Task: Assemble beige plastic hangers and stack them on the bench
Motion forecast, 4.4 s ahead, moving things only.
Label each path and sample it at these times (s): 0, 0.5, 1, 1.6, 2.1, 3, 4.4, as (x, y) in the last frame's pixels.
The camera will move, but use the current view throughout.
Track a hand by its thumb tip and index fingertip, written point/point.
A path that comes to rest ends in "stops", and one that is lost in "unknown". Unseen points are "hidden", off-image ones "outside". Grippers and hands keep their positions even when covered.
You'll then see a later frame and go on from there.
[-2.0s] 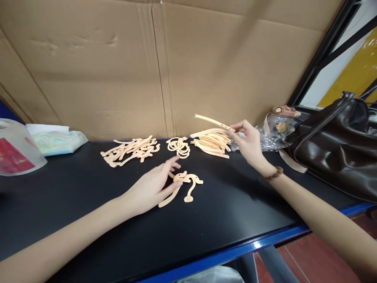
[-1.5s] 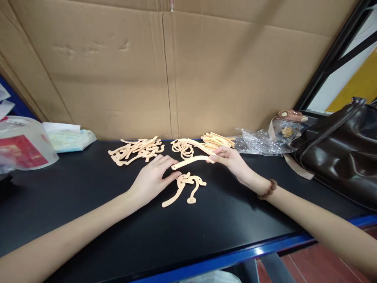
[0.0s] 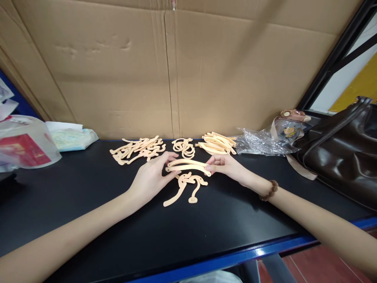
beige plastic hanger hook: (198, 185) (198, 185) (198, 185) (198, 185) (198, 185) (198, 185) (204, 193)
beige curved hanger bar: (188, 162) (189, 162) (188, 160) (188, 162) (185, 164) (185, 169) (187, 178)
left hand: (178, 170)/(177, 160) (179, 171)/(179, 162) (178, 169)/(176, 163) (179, 171)/(177, 165) (179, 169)/(177, 162) (172, 168)/(176, 168) (186, 181)/(183, 187)
right hand: (205, 169)/(206, 169) (204, 170)/(201, 167) (203, 175)/(199, 159) (204, 175)/(200, 163) (207, 170)/(200, 166) (206, 174)/(201, 176) (206, 197)/(214, 189)

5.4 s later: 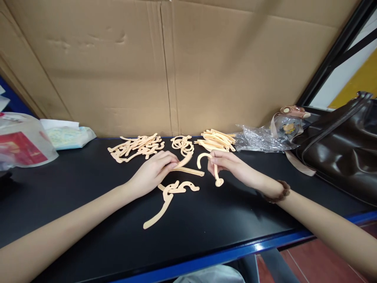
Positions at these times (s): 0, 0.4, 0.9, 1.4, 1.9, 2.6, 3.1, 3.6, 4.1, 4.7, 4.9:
beige plastic hanger hook: (214, 164) (210, 164) (206, 179) (206, 184) (205, 176) (207, 164) (206, 163) (207, 162) (193, 159) (191, 165) (192, 165)
beige curved hanger bar: (183, 162) (177, 153) (177, 154) (180, 163) (177, 171) (175, 168) (169, 175) (163, 166) (159, 173) stops
beige curved hanger bar: (185, 170) (183, 169) (183, 170) (185, 178) (182, 183) stops
left hand: (176, 164)/(177, 167) (170, 157)/(166, 167) (171, 160)/(172, 163) (177, 167)/(176, 163) (181, 172)/(168, 181) (177, 169)/(177, 169) (176, 174)/(166, 182) (178, 171)/(174, 178) (187, 192)/(173, 184) (185, 184)/(170, 186) (184, 183)/(168, 187)
right hand: (210, 159)/(214, 170) (206, 160)/(208, 171) (202, 176)/(188, 171) (202, 182)/(195, 187) (201, 173)/(201, 180) (204, 160)/(206, 163) (204, 162)/(208, 162) (206, 161)/(207, 160) (191, 157)/(194, 157) (189, 164)/(194, 164) (189, 167)/(194, 166)

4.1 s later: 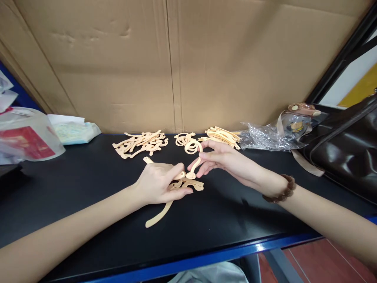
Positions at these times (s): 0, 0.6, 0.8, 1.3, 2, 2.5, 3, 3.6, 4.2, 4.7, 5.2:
beige plastic hanger hook: (199, 156) (197, 163) (198, 163) (199, 163) (197, 166) (196, 169) (193, 170) (195, 169) (194, 169) (195, 160) (196, 164)
beige curved hanger bar: (164, 169) (165, 169) (165, 168) (165, 168) (163, 168) (164, 170) (164, 171) (165, 171) (165, 170) (166, 166) (171, 163)
left hand: (192, 189)/(178, 181) (191, 181)/(175, 183) (189, 180)/(173, 184) (189, 178)/(174, 182) (192, 186)/(172, 183) (193, 187)/(174, 184) (191, 188)/(176, 186) (192, 187)/(174, 185) (195, 188)/(173, 186) (186, 176)/(181, 178) (188, 170)/(184, 172)
right hand: (198, 154)/(200, 154) (195, 161)/(199, 161) (195, 164)/(199, 164) (198, 164)/(198, 163) (197, 168)/(194, 165) (195, 169)/(192, 167) (193, 169)/(190, 170) (195, 168)/(193, 168) (193, 168)/(193, 170) (193, 171)/(191, 158) (199, 164)/(195, 166)

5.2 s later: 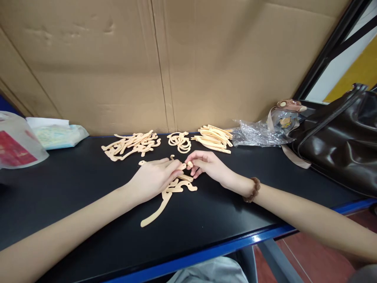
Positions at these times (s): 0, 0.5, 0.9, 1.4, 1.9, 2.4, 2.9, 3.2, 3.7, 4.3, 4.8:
right hand: (191, 163)/(186, 165) (186, 164)/(183, 162) (186, 163)/(185, 164) (185, 168)/(183, 167) (186, 173)/(186, 168) (183, 178)/(182, 175) (188, 166)/(185, 162) (188, 165)/(183, 163) (186, 169)/(182, 166) (187, 174)/(184, 169) (185, 173)/(186, 170)

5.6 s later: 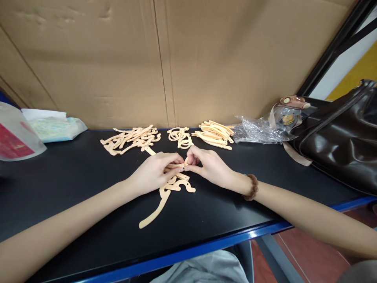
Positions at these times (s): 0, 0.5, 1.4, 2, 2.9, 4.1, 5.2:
beige plastic hanger hook: (190, 152) (186, 143) (187, 147) (187, 146) (186, 153) (180, 142) (192, 150)
beige curved hanger bar: (165, 160) (156, 150) (153, 156) (155, 156) (157, 157) (153, 146) (156, 166)
beige curved hanger bar: (176, 175) (176, 175) (180, 163) (185, 154) (196, 152) (198, 168) (203, 163)
left hand: (184, 168)/(182, 168) (173, 154)/(177, 152) (176, 157)/(178, 157) (177, 156)/(177, 156) (179, 159)/(178, 158) (172, 150)/(172, 149) (184, 164)/(187, 162)
right hand: (185, 168)/(190, 165) (183, 170)/(185, 166) (190, 165)/(187, 162) (196, 150)/(195, 152) (200, 141)/(204, 147) (185, 170)/(187, 168) (187, 170)/(192, 170)

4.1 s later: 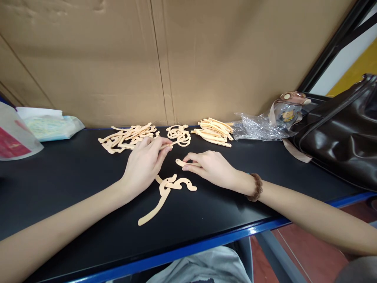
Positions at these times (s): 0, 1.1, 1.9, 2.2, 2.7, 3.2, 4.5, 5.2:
beige plastic hanger hook: (179, 139) (191, 147) (188, 149) (188, 151) (187, 152) (187, 147) (184, 143) (197, 129)
beige curved hanger bar: (151, 143) (154, 164) (154, 164) (154, 166) (150, 167) (153, 166) (151, 163) (174, 147)
beige curved hanger bar: (197, 165) (203, 160) (199, 157) (199, 157) (200, 158) (200, 161) (200, 166) (208, 150)
left hand: (170, 147)/(171, 146) (183, 161)/(186, 160) (183, 166)/(183, 168) (181, 169)/(182, 169) (183, 168)/(178, 171) (183, 165)/(180, 168) (178, 158)/(178, 160) (168, 151)/(168, 154)
right hand: (184, 167)/(186, 166) (187, 168)/(191, 167) (185, 169)/(189, 169) (184, 168)/(188, 169) (184, 167)/(188, 168) (183, 168)/(189, 165) (184, 168)/(190, 168) (201, 146)/(203, 140)

